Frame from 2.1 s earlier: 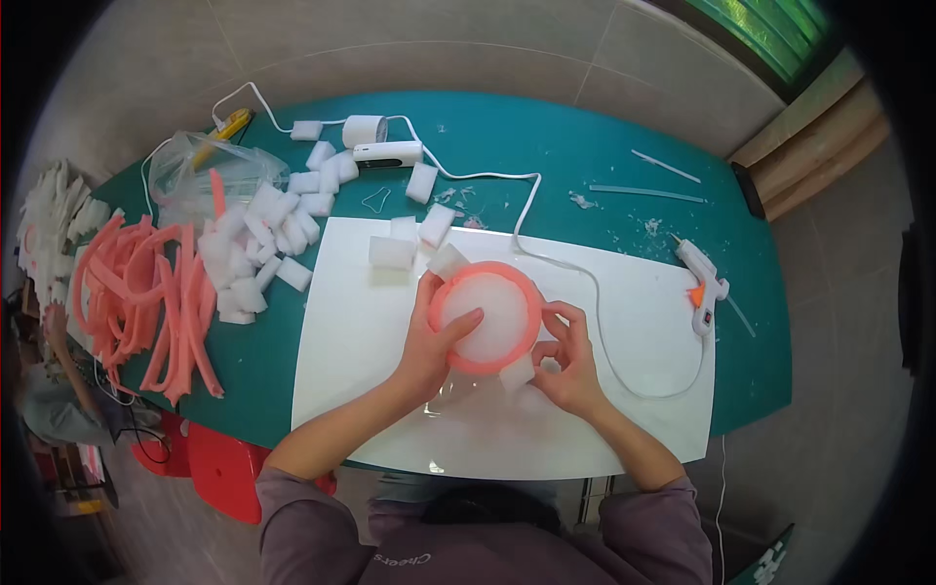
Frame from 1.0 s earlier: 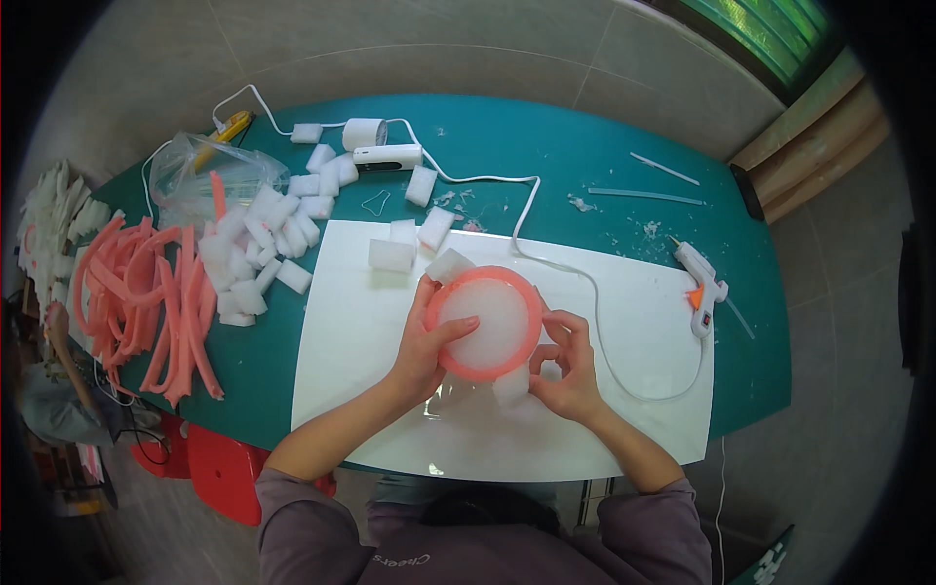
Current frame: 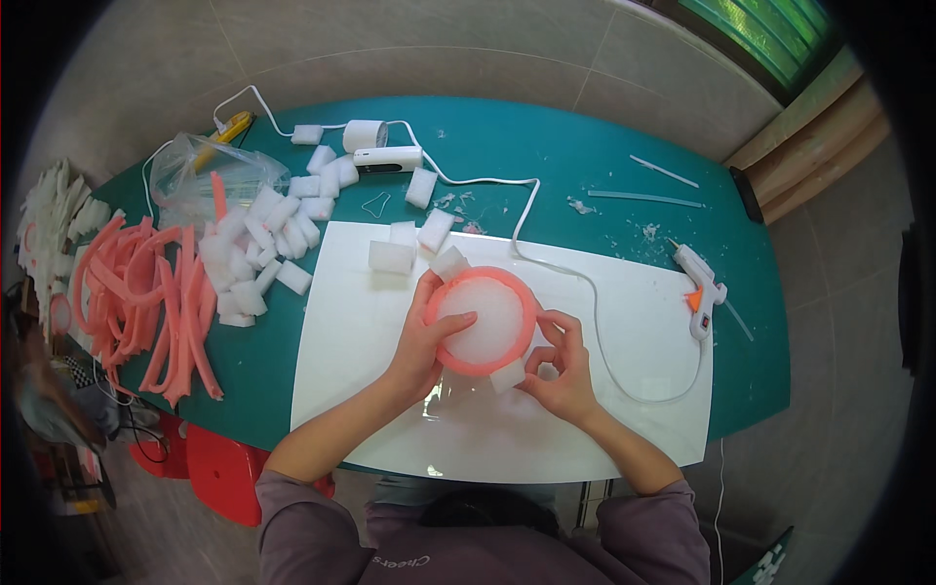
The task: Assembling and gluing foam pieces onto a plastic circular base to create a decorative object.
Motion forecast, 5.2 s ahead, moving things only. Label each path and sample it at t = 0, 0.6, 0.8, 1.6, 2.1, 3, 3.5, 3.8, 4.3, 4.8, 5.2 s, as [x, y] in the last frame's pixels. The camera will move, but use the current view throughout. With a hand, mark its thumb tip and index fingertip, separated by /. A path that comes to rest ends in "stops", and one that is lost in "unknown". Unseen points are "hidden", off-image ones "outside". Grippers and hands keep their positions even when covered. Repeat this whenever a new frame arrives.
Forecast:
pink-rimmed foam disc with two white tabs: [481, 320] [480, 323] [479, 327] [481, 329] [481, 327] [717, 486] [799, 521] outside outside outside outside
right hand: [508, 381]/[537, 318] [506, 384]/[536, 319] [506, 385]/[537, 323] [505, 386]/[538, 327] [508, 379]/[540, 317] [736, 436]/[731, 417] [765, 518]/[760, 510] [734, 584]/[729, 579] outside outside/[715, 579] [775, 441]/[766, 420]

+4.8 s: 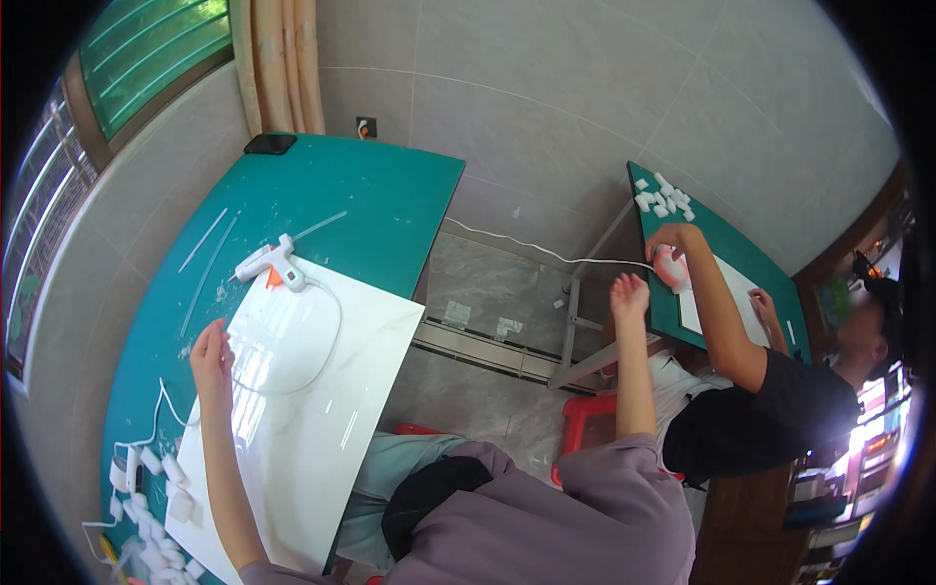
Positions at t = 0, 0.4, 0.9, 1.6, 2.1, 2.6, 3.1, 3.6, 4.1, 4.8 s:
pink-rimmed white foam disc: hidden hidden hidden outside outside outside outside outside outside [203, 532]
left hand: [214, 326]/[223, 321] [278, 348]/[284, 339] [239, 428]/[231, 421] [202, 475]/[195, 475] outside unknown
right hand: [638, 275]/[630, 273] [408, 235]/[386, 240] [190, 403]/[174, 409] [177, 460]/[161, 446] [188, 449]/[187, 454] [284, 286]/[279, 284] [274, 396]/[249, 391] [333, 523]/[313, 532] [264, 537]/[219, 547] [247, 511]/[180, 478]

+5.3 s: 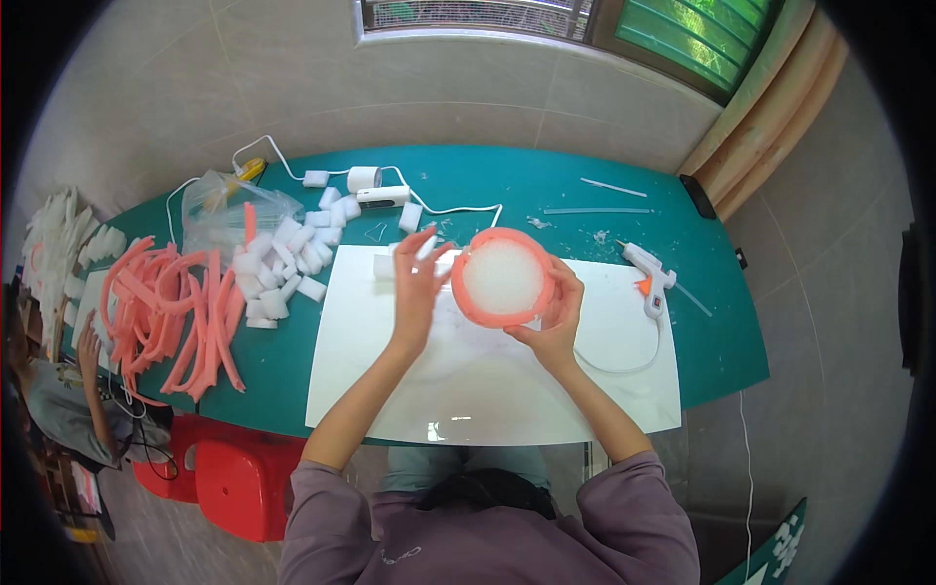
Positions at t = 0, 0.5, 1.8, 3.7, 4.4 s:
pink-rimmed white foam disc: [503, 278] [523, 279] [476, 323] [489, 291] [473, 304]
left hand: [451, 268]/[439, 242] [416, 262]/[417, 265] [484, 385]/[476, 291] [474, 330]/[464, 302] [479, 341]/[498, 296]
right hand: [498, 331]/[552, 267] [522, 328]/[574, 276] [494, 366]/[509, 313] [511, 323]/[516, 295] [494, 334]/[504, 296]

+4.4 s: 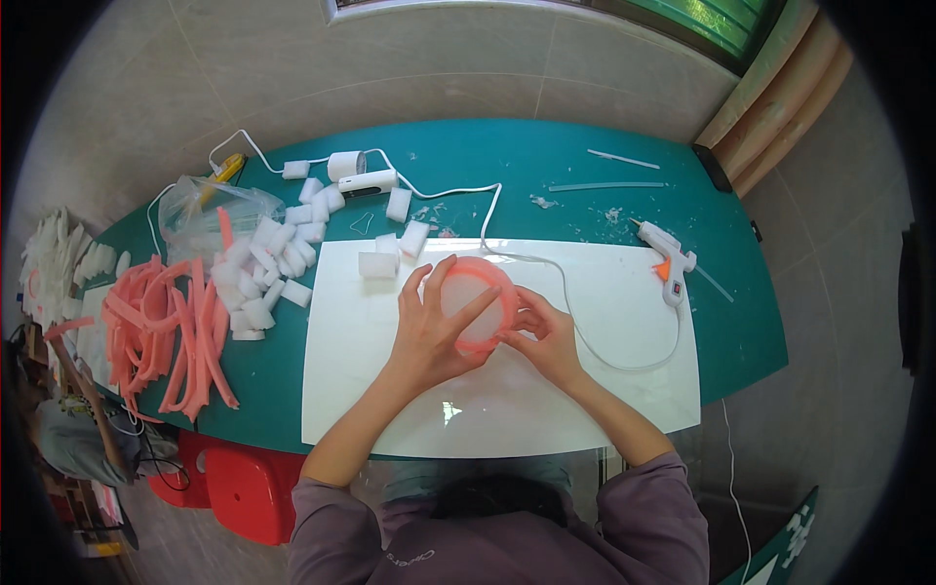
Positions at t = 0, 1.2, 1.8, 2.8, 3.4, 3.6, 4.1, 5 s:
pink-rimmed white foam disc: [472, 306] [410, 277] [445, 295] [444, 292] [451, 301] [450, 300] [443, 297] [441, 296]
white hot glue gun: [668, 250] [668, 250] [668, 248] [566, 300] [559, 309] [558, 307] [555, 312] [562, 314]
left hand: [482, 343]/[501, 294] [407, 278]/[382, 232] [469, 329]/[429, 255] [470, 324]/[433, 255] [472, 340]/[450, 272] [472, 339]/[449, 270] [470, 329]/[442, 261] [465, 329]/[431, 256]
right hand: [499, 334]/[509, 289] [581, 273]/[572, 300] [661, 274]/[682, 280] [559, 346]/[543, 312] [558, 350]/[552, 339] [558, 349]/[556, 342] [557, 352]/[540, 327] [561, 352]/[543, 317]

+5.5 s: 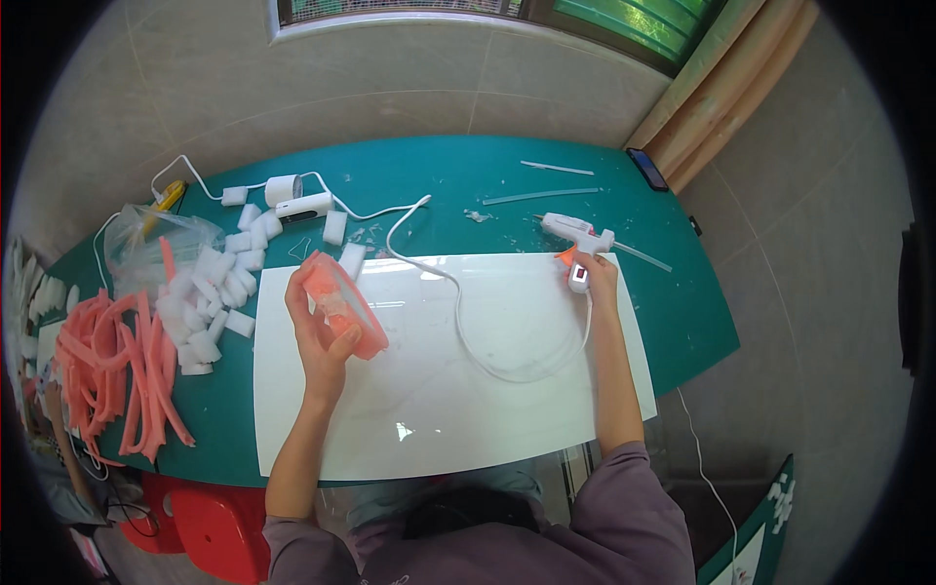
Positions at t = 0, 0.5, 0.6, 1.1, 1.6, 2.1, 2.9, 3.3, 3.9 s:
pink-rimmed white foam disc: [341, 306] [352, 306] [356, 301] [355, 287] [339, 278] [333, 286] [290, 279] [365, 301] [375, 313]
white foam block: hidden hidden hidden hidden [205, 311] [373, 248] [473, 262] [453, 282] [441, 316]
white foam block: hidden hidden hidden hidden [224, 323] [326, 292] [322, 279] [263, 292] [263, 292]
left hand: [356, 328]/[305, 261] [384, 321]/[348, 266] [383, 315]/[350, 264] [389, 299]/[355, 258] [373, 288]/[335, 248] [367, 293]/[332, 251] [286, 269]/[258, 246] [391, 320]/[378, 275] [408, 336]/[402, 289]
right hand: [574, 253]/[574, 256] [561, 255]/[575, 257] [492, 251]/[497, 239] [226, 359]/[202, 333] [225, 335]/[197, 294] [379, 274]/[366, 215] [456, 280]/[465, 242] [451, 301]/[455, 264] [449, 331]/[444, 295]

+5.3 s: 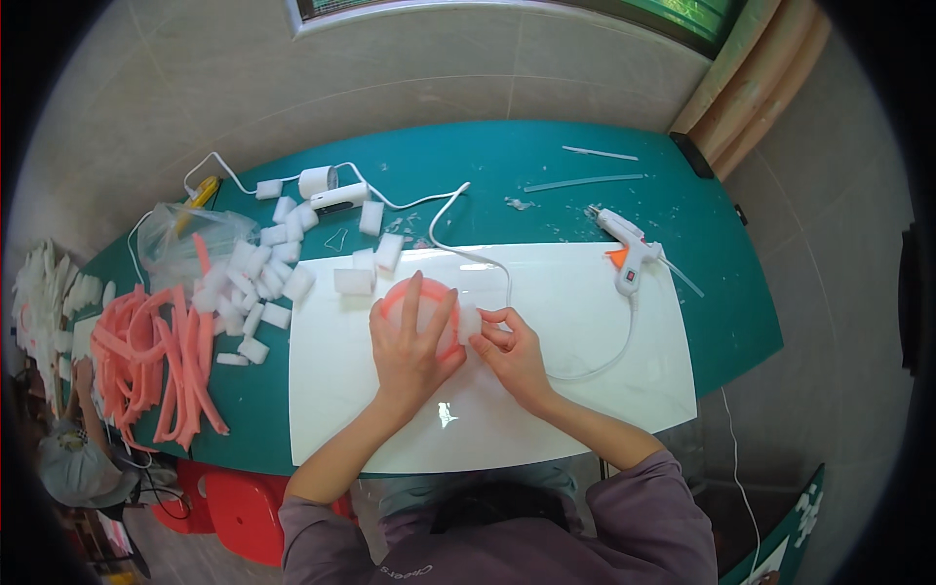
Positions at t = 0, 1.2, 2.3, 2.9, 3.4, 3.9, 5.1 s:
pink-rimmed white foam disc: [420, 322] [423, 326] [446, 380] [450, 379] [436, 336] [434, 335] [403, 295]
white foam block: [469, 323] [462, 319] [453, 330] [456, 329] [414, 287] [411, 284] [360, 265]
left hand: [453, 344]/[453, 296] [448, 357]/[452, 295] [456, 360]/[459, 307] [456, 363]/[461, 321] [436, 316]/[420, 273] [440, 321]/[418, 271] [395, 288]/[375, 257]
right hand: [470, 337]/[477, 319] [473, 332]/[475, 311] [478, 347]/[467, 307] [465, 417]/[471, 336] [466, 365]/[476, 292] [470, 356]/[473, 294] [614, 255]/[636, 249]

